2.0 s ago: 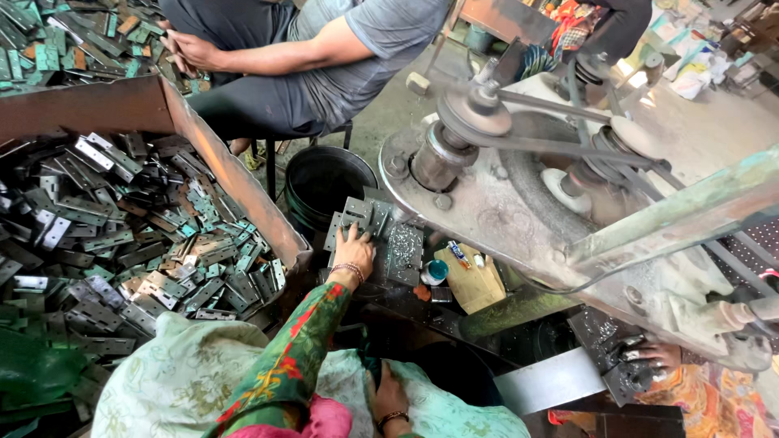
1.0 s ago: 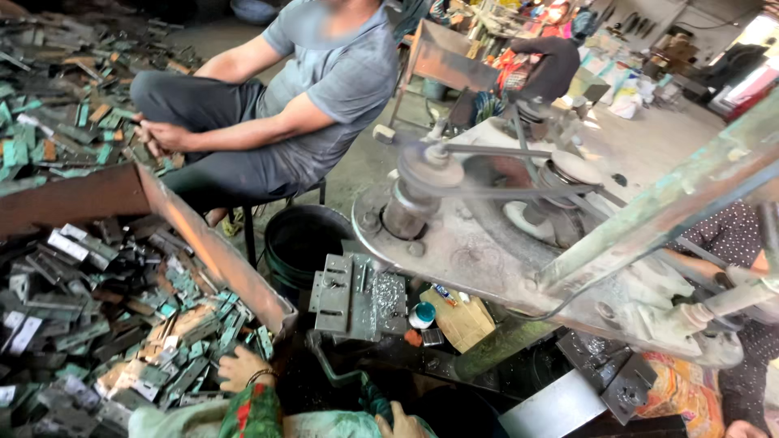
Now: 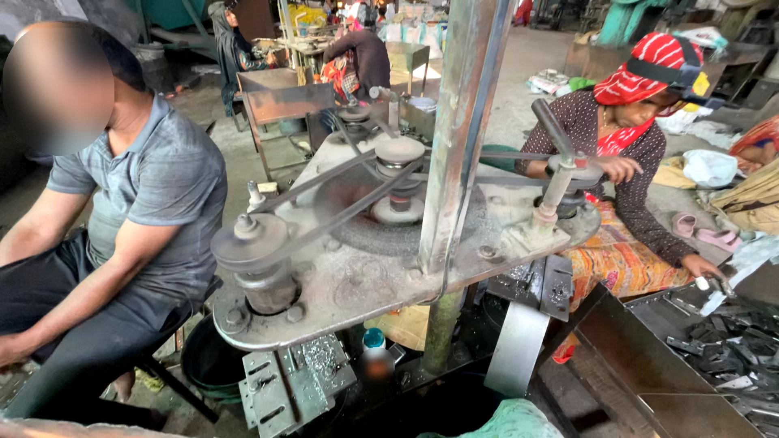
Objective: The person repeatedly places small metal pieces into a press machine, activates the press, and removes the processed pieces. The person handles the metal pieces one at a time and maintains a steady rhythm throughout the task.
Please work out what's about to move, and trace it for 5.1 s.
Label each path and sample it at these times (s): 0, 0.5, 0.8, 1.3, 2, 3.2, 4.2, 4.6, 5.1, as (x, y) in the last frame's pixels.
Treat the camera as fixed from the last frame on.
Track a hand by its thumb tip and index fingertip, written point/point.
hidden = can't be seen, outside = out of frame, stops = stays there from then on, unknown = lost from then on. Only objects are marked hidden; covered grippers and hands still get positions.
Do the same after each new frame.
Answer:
metal hinge: hidden (279, 394) (281, 395) (273, 405) (270, 378) (263, 371) (259, 362) (260, 366) (275, 412)
left hand: (196, 407)/(180, 404) (299, 422)/(281, 399) (296, 419)/(287, 405) (291, 408)/(283, 413) (288, 397)/(283, 397) (285, 380)/(278, 382) (278, 382)/(275, 381) (277, 393)/(275, 385) (289, 431)/(282, 421)
right hand: outside/(370, 425) outside outside outside outside outside outside outside outside

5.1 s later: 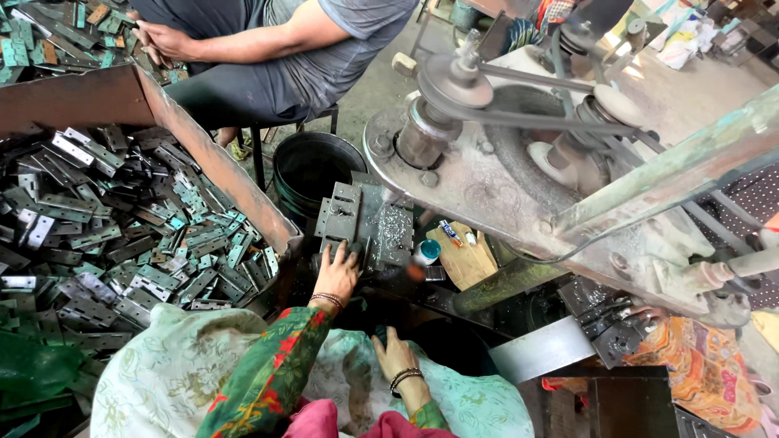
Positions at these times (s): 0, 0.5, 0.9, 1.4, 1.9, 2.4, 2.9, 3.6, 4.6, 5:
metal hinge: (354, 252) (377, 259) (354, 222) (363, 224) (363, 223) (360, 222) (369, 219) (365, 209) hidden hidden
bent metal lever with green grip: (370, 318) (369, 313) (368, 310) (367, 306) (367, 303) (366, 308) (372, 310) (366, 309) (367, 309) (363, 303)
left hand: (357, 273)/(355, 262) (360, 254)/(359, 247) (360, 248)/(357, 236) (372, 244)/(365, 240) (367, 244)/(363, 239) (369, 242)/(363, 235) (370, 237)/(365, 231) (370, 232)/(366, 225) (302, 237)/(285, 210) (263, 277)/(243, 275)
right hand: (373, 338)/(387, 334) (390, 279)/(395, 269) (379, 271)/(378, 251) (373, 349)/(391, 323) (376, 338)/(392, 320) (372, 342)/(389, 322) (373, 351)/(389, 330) (371, 343)/(387, 325) (375, 341)/(388, 328) (376, 338)/(391, 323)

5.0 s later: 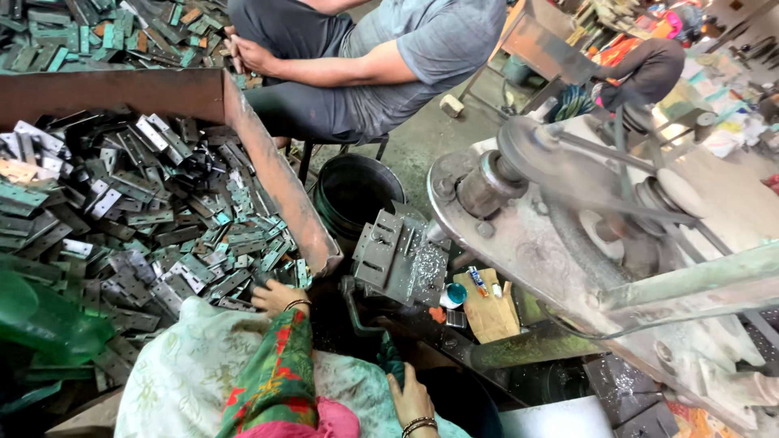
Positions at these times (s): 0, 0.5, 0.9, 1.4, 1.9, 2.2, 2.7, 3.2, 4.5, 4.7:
metal hinge: hidden hidden hidden (352, 242) (391, 274) (394, 268) (398, 252) (399, 254) (400, 245) (396, 245)
right hand: (389, 376)/(406, 363) (388, 370)/(408, 354) (403, 360)/(420, 346) (390, 376)/(407, 365) (390, 370)/(408, 358) (388, 371)/(407, 366) (385, 377)/(405, 366) (388, 371)/(407, 361) (371, 384)/(394, 368) (388, 377)/(407, 363)

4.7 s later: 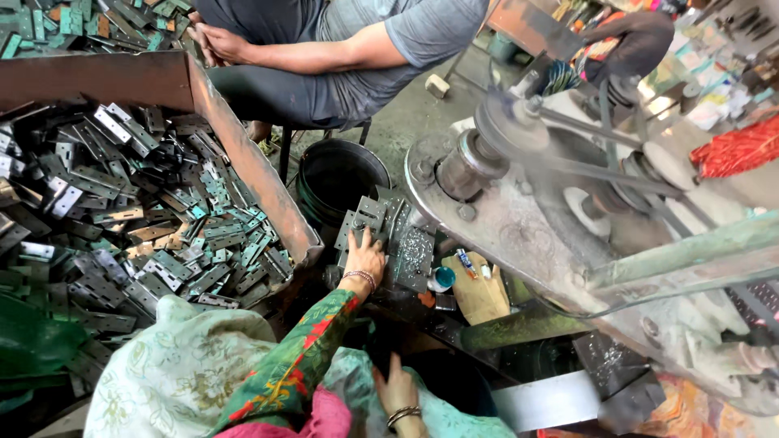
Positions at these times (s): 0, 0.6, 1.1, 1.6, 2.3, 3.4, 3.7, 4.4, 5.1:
metal hinge: (380, 236) (384, 233) (384, 226) (387, 236) (372, 282) (378, 269) (385, 254) (385, 249) (388, 238)
left hand: (380, 260)/(376, 255) (382, 252)/(380, 245) (383, 249)/(384, 239) (383, 256)/(379, 249) (370, 299)/(370, 291) (383, 279)/(374, 272) (388, 271)/(377, 269) (386, 270)/(376, 267) (385, 255)/(381, 254)
right hand: (373, 368)/(393, 354) (366, 371)/(386, 356) (366, 374)/(388, 357) (368, 369)/(387, 358) (369, 374)/(388, 363) (385, 318)/(392, 300) (369, 375)/(390, 352) (363, 371)/(383, 355) (371, 369)/(391, 355)

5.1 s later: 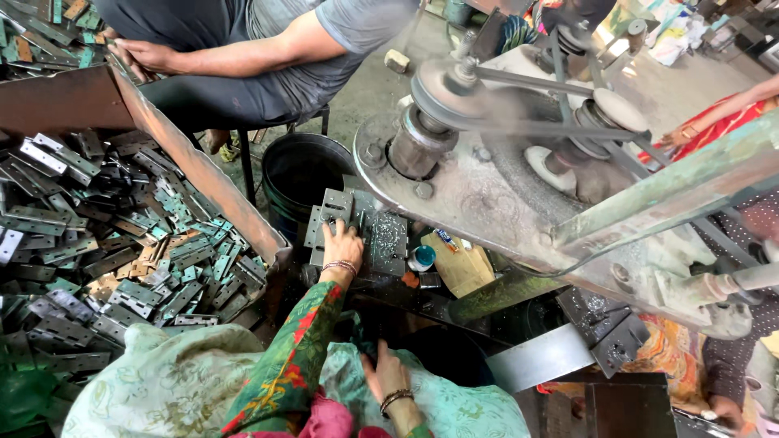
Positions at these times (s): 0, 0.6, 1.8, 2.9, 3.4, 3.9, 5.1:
metal hinge: hidden hidden hidden hidden hidden (348, 265) (360, 233)
left hand: (357, 244)/(353, 244) (352, 252)/(350, 247) (260, 248)/(239, 233) (189, 249)/(180, 246) (192, 234)/(191, 223) (339, 244)/(350, 222) (359, 255)/(356, 253)
right hand: (363, 358)/(381, 341) (359, 359)/(377, 341) (364, 351)/(379, 336) (373, 346)/(387, 332) (368, 353)/(383, 338) stops

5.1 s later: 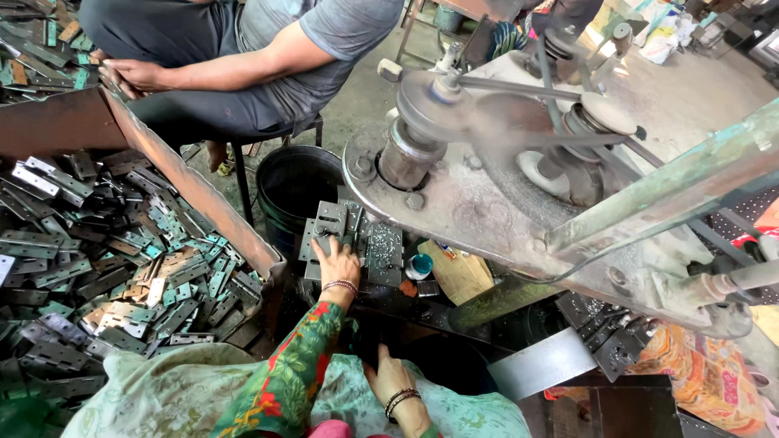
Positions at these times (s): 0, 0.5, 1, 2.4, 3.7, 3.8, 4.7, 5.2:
metal hinge: (351, 241) (349, 238) (349, 234) (346, 232) (351, 227) (346, 227) (339, 279) (348, 272)
left hand: (351, 263)/(348, 262) (354, 264)/(348, 261) (352, 256)/(347, 251) (351, 257)/(347, 248) (349, 255)/(346, 248) (349, 254)/(346, 248) (343, 303)/(339, 291) (337, 284)/(337, 274)
right hand: (364, 364)/(383, 348) (356, 377)/(374, 358) (365, 372)/(383, 351) (359, 370)/(375, 350) (355, 380)/(372, 358) (355, 379)/(371, 357) (362, 365)/(379, 351) (367, 339)/(379, 321)

